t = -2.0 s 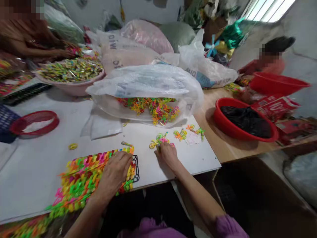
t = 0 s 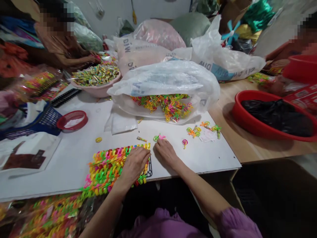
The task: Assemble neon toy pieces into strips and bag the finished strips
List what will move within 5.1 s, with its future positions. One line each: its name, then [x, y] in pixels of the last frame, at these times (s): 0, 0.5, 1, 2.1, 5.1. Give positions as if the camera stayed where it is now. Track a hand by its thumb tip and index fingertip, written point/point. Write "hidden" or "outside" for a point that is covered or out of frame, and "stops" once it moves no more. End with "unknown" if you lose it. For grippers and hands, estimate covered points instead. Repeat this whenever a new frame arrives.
black rack filled with neon toy pieces: [117, 169] [117, 169] [120, 164] [113, 167] [119, 146]
green and pink toy pieces: [159, 138] [162, 149] [146, 163] hidden hidden
left hand: [150, 152]/[150, 153] [146, 151]/[148, 148] [155, 169]/[154, 161] [122, 155]/[123, 153] [137, 136]/[136, 141]
right hand: [160, 146]/[157, 146] [160, 149]/[161, 150] [154, 166]/[151, 165] [140, 151]/[140, 151] [148, 123]/[144, 119]

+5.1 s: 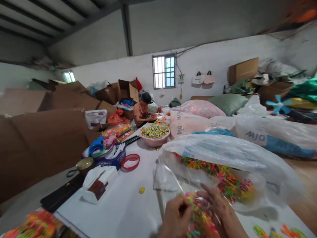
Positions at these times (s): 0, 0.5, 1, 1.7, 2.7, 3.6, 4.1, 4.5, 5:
black rack filled with neon toy pieces: [201, 218] [201, 218] [201, 218] [201, 218] outside outside outside outside outside
clear plastic packaging bag: [188, 198] [188, 212] [172, 213] [147, 231] [195, 195] [202, 215] [196, 218] [192, 221] [198, 227]
left hand: [193, 209]/[192, 215] [186, 228]/[182, 213] [171, 221]/[171, 227] [142, 211]/[147, 210] [176, 219]/[176, 216] [188, 223]/[188, 224] unknown

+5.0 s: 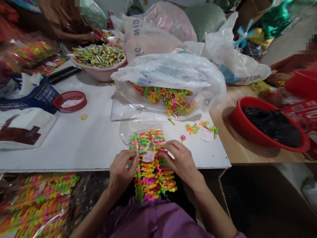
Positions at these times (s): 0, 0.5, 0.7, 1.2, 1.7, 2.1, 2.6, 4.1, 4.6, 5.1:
black rack filled with neon toy pieces: [153, 167] [152, 167] [153, 169] [152, 174] [130, 141] [121, 136] [138, 142] outside outside outside
clear plastic packaging bag: [145, 138] [145, 139] [150, 142] [153, 171] [141, 113] [131, 133] [137, 150] outside outside outside
small white paper label: [149, 157] [147, 158] [148, 162] [148, 166] [143, 152] [141, 143] [137, 131] hidden hidden hidden
left hand: [136, 157]/[137, 158] [137, 159]/[137, 159] [134, 171]/[133, 174] [133, 223]/[126, 229] unknown
right hand: [159, 155]/[158, 149] [164, 139]/[163, 136] [172, 157]/[171, 157] [174, 197]/[173, 196] [217, 15]/[205, 6] [163, 139]/[158, 130] [141, 192]/[135, 194] unknown

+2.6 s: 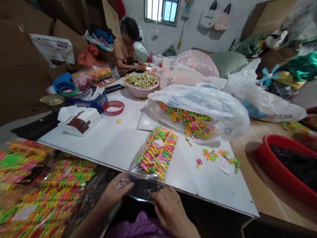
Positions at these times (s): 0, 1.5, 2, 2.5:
black rack filled with neon toy pieces: [157, 153] outside outside outside
clear plastic packaging bag: [154, 161] outside outside outside
small white paper label: [158, 143] hidden outside outside
left hand: [134, 180]/[133, 176] outside [18, 186]/[29, 182] [140, 155]/[143, 154]

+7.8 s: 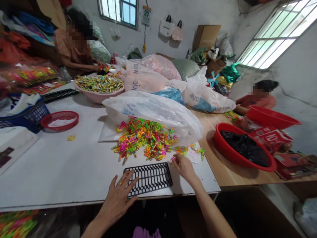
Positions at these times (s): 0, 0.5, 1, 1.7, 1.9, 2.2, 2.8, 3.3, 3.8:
black plastic grid rack: [149, 178] [150, 189] [147, 191] [149, 178] [152, 178] [153, 181] [140, 197] [137, 190] [139, 186]
pink ring toy piece: [173, 161] [162, 166] hidden hidden hidden hidden hidden hidden hidden
orange and yellow toy pieces: hidden hidden hidden [142, 168] [137, 168] [133, 171] [120, 181] [117, 181] [118, 176]
left hand: [133, 192]/[137, 177] [153, 162]/[155, 149] [141, 150]/[150, 144] [131, 193]/[130, 183] [131, 193]/[131, 184] [133, 195]/[129, 185] [121, 210]/[119, 196] [121, 209]/[118, 194] [122, 200]/[121, 188]

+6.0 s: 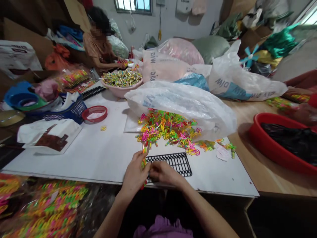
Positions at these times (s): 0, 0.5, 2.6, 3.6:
black plastic grid rack: [167, 166] [168, 173] [143, 172] [143, 172]
orange and yellow toy pieces: [144, 161] [144, 158] [122, 156] [127, 155]
bright green toy pieces: hidden hidden [190, 125] [153, 146]
left hand: [149, 161]/[148, 153] [143, 164]/[148, 153] [148, 130]/[149, 126] [134, 157]/[129, 142]

